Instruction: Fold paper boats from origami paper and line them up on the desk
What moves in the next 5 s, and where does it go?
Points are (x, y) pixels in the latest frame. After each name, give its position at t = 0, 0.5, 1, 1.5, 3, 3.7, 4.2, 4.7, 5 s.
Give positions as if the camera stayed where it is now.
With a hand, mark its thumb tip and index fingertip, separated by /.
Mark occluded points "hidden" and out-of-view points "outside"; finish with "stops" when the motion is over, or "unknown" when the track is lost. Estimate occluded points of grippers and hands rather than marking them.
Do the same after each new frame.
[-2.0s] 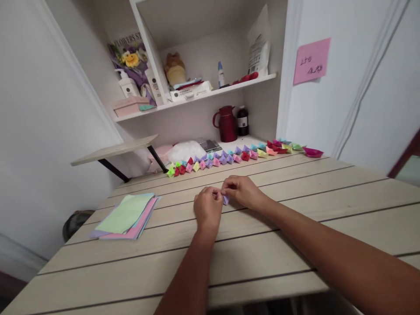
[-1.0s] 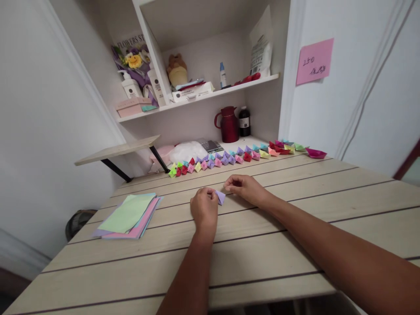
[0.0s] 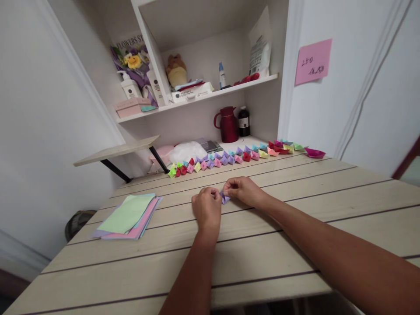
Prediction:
purple origami paper boat: (224, 199) (226, 198) (226, 198) (227, 198) (230, 199) stops
left hand: (215, 193)/(219, 195) (217, 195)/(220, 194) (219, 196)/(222, 196) (218, 199)/(222, 197) (223, 204)/(229, 195) (225, 205)/(230, 198) (226, 204)/(230, 200) (227, 202)/(229, 198) (224, 204)/(230, 200)
right hand: (225, 194)/(225, 195) (227, 192)/(229, 194) (229, 197)/(225, 194) (229, 197)/(228, 197) (232, 200)/(230, 197) (233, 201)/(227, 196) (240, 197)/(227, 196) (238, 198)/(230, 195) (236, 201)/(233, 199)

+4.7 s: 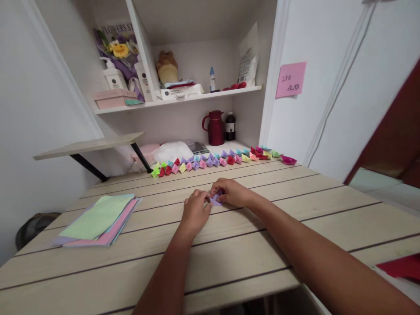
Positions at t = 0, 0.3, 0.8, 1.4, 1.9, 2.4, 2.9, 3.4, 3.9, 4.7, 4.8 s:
purple origami paper boat: (215, 200) (213, 202) (216, 208) (216, 209) (217, 208) (217, 207) (216, 209) (216, 209) (214, 208) (212, 197) (209, 196)
left hand: (210, 205)/(212, 201) (206, 206)/(212, 202) (210, 209)/(212, 209) (207, 207)/(212, 205) (208, 207)/(214, 208) (212, 205)/(216, 210) (212, 202)/(218, 209) (218, 216)/(216, 210) (213, 213)/(213, 209) (205, 198)/(204, 197) (204, 198)/(203, 196)
right hand: (220, 201)/(212, 198) (218, 204)/(215, 202) (218, 211)/(216, 211) (221, 210)/(217, 207) (221, 211)/(219, 207) (223, 209)/(217, 206) (223, 209)/(219, 206) (222, 208)/(218, 207) (219, 207)/(215, 207) (213, 184)/(216, 199) (210, 192)/(215, 199)

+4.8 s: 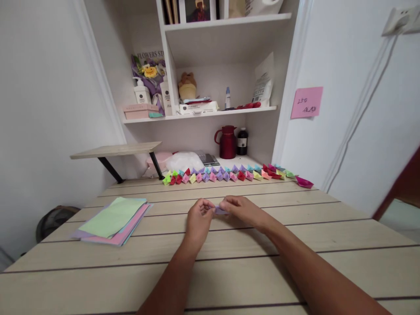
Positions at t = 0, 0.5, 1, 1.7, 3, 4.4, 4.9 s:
left hand: (215, 211)/(214, 209) (217, 208)/(214, 207) (221, 208)/(214, 199) (216, 207)/(217, 206) (221, 210)/(218, 211) (219, 206)/(218, 207) (217, 210)/(220, 211)
right hand: (221, 206)/(225, 213) (221, 212)/(226, 210) (221, 213)/(227, 212) (224, 213)/(226, 206) (223, 209)/(226, 202) (223, 194)/(227, 206) (220, 209)/(220, 209)

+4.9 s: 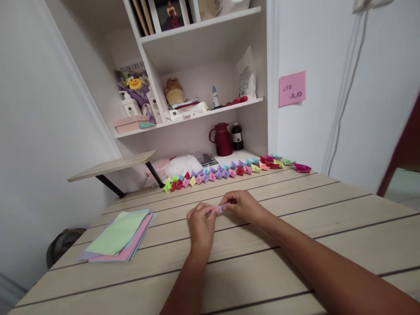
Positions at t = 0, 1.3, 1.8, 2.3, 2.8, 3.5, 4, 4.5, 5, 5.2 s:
purple origami paper boat: (219, 210) (216, 206) (220, 206) (221, 207) (224, 211) (225, 213) (227, 211) (225, 215) (227, 217) (230, 212)
left hand: (219, 211)/(222, 212) (222, 208)/(222, 212) (216, 202)/(221, 215) (213, 210)/(207, 198) (220, 220)/(223, 216) (222, 220)/(226, 220) (222, 220)/(226, 221) (223, 220)/(223, 216) (226, 220)/(226, 220) (225, 222)/(226, 221)
right hand: (222, 209)/(221, 209) (221, 206)/(225, 209) (220, 205)/(224, 208) (232, 206)/(230, 207) (234, 213)/(226, 208) (231, 209)/(229, 207) (230, 214)/(224, 207) (228, 210)/(227, 213) (228, 213)/(226, 213) (233, 198)/(229, 197)

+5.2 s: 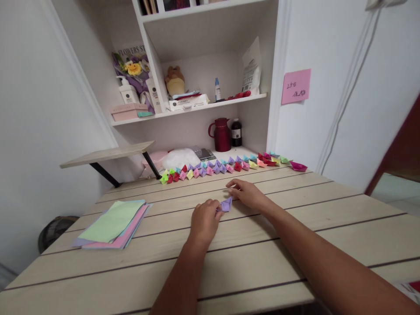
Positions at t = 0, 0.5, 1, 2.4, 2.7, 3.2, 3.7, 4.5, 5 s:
left hand: (221, 214)/(222, 213) (220, 213)/(222, 213) (221, 213)/(222, 213) (224, 217)/(225, 214) (223, 216)/(224, 210) (209, 210)/(212, 200) (222, 215)/(230, 214) (205, 204)/(211, 200) (203, 204)/(207, 201)
right hand: (229, 191)/(226, 190) (228, 208)/(222, 205) (228, 209)/(226, 209) (230, 199)/(228, 200) (228, 198)/(228, 198) (231, 191)/(227, 190) (233, 190)/(227, 189) (229, 191)/(225, 188) (234, 204)/(230, 194)

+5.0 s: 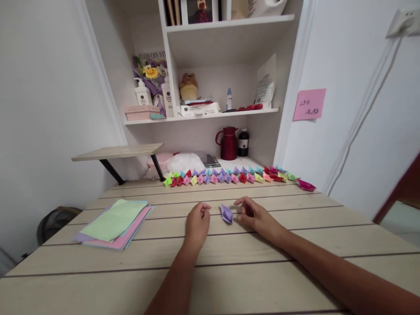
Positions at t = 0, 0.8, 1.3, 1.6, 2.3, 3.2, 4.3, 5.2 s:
purple origami paper boat: (226, 214) (227, 211) (233, 207) (233, 211) (235, 212) (239, 202) (296, 181) (296, 182)
left hand: (206, 212)/(210, 210) (210, 207)/(223, 196) (218, 211)/(225, 200) (219, 212)/(226, 207) (225, 216)/(228, 214) (223, 207)/(226, 193) (221, 204)/(224, 208) (222, 205)/(224, 209)
right hand: (238, 216)/(235, 205) (235, 221)/(231, 222) (243, 211)/(239, 213) (244, 212)/(241, 215) (245, 213)/(241, 216) (251, 205)/(247, 207) (306, 184)/(302, 184) (305, 186)/(303, 186)

